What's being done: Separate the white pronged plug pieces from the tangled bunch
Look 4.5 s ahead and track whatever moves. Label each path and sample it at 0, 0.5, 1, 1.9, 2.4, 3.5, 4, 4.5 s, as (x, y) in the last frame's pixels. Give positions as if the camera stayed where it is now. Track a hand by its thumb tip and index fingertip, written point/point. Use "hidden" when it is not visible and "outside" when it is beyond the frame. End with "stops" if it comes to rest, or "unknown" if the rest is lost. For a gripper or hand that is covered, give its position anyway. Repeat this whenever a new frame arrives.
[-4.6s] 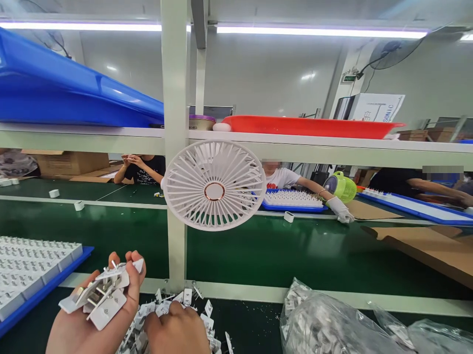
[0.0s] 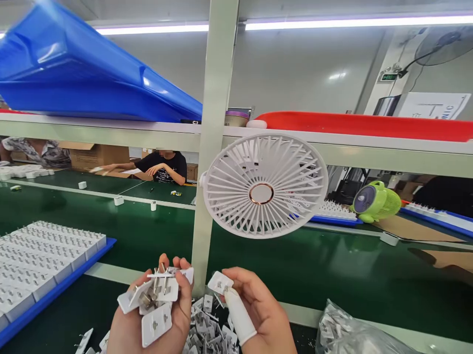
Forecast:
bunch of white pronged plug pieces: (155, 298) (170, 304) (168, 308) (156, 315) (168, 322) (156, 304) (186, 320) (186, 325)
white pronged plug piece: hidden hidden (211, 293) (227, 304) (233, 303) hidden hidden hidden
left hand: (160, 277)/(160, 257) (176, 278)/(176, 264) (175, 277)/(178, 262) (160, 284)/(165, 265) (177, 280)/(181, 267) (166, 287)/(165, 263) (195, 287)/(195, 275) (197, 294)/(195, 285)

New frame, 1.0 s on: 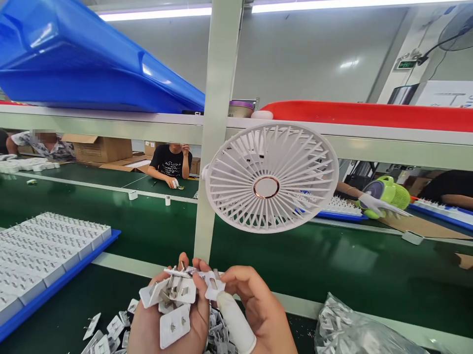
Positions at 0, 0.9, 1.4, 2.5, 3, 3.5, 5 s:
bunch of white pronged plug pieces: (171, 298) (160, 305) (171, 312) (160, 294) (190, 310) (190, 316) (200, 310)
white pronged plug piece: (214, 286) (230, 299) (237, 297) hidden hidden hidden hidden
white pronged plug piece: hidden hidden hidden hidden hidden (205, 295) (217, 308)
left hand: (178, 269)/(181, 255) (164, 276)/(169, 257) (180, 272)/(184, 260) (169, 279)/(169, 256) (198, 279)/(198, 268) (200, 285)/(198, 277) (203, 278)/(210, 268)
right hand: (216, 289)/(218, 282) (222, 298)/(235, 281) (227, 299)/(237, 280) (213, 312)/(203, 292) (220, 320)/(203, 279) (226, 308)/(212, 305) (230, 293)/(220, 296)

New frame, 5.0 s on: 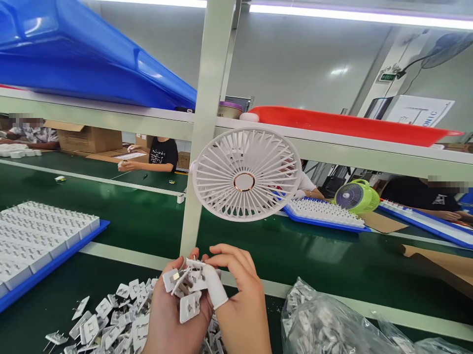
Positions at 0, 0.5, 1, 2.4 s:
bunch of white pronged plug pieces: (185, 284) (175, 279) (166, 288) (157, 295)
white pronged plug piece: (199, 280) (217, 266) (220, 276) (206, 269)
left hand: (189, 259)/(195, 250) (178, 255)/(182, 246) (168, 260)/(174, 248) (163, 256)/(166, 246)
right hand: (211, 269)/(202, 271) (232, 259)/(231, 274) (235, 261)/(231, 276) (213, 280)/(217, 255)

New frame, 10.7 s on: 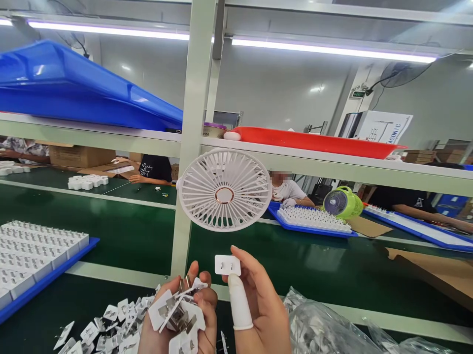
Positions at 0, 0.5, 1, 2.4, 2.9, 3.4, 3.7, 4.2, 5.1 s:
bunch of white pronged plug pieces: (178, 315) (176, 315) hidden (170, 306) (165, 307) (147, 298) (131, 300) (151, 299) (174, 304)
white pronged plug piece: (227, 265) (217, 278) (215, 276) hidden hidden (205, 291) hidden hidden hidden
white pronged plug piece: hidden hidden hidden (176, 332) (172, 332) (154, 327) (140, 325) (160, 326) (179, 336)
left hand: (186, 278)/(193, 265) (184, 276)/(186, 273) unknown
right hand: (225, 274)/(227, 250) (217, 287)/(220, 264) (217, 284)/(214, 259) unknown

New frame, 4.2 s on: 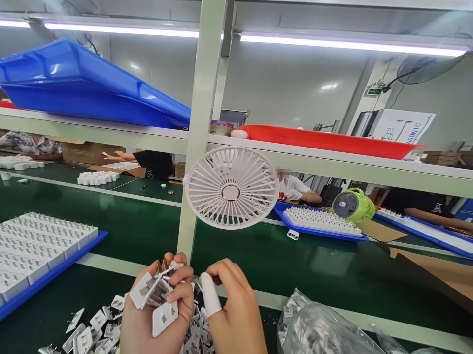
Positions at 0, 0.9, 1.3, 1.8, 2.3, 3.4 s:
bunch of white pronged plug pieces: (157, 292) (178, 298) (178, 293) (169, 298) (143, 288) (165, 284)
white pronged plug piece: (165, 318) (184, 329) (198, 326) (220, 335) (202, 299) hidden
left hand: (165, 264)/(164, 258) (181, 266)/(184, 264) (184, 269)/(185, 266) (176, 271)/(176, 264) (155, 267)/(150, 256) (170, 260)/(168, 255)

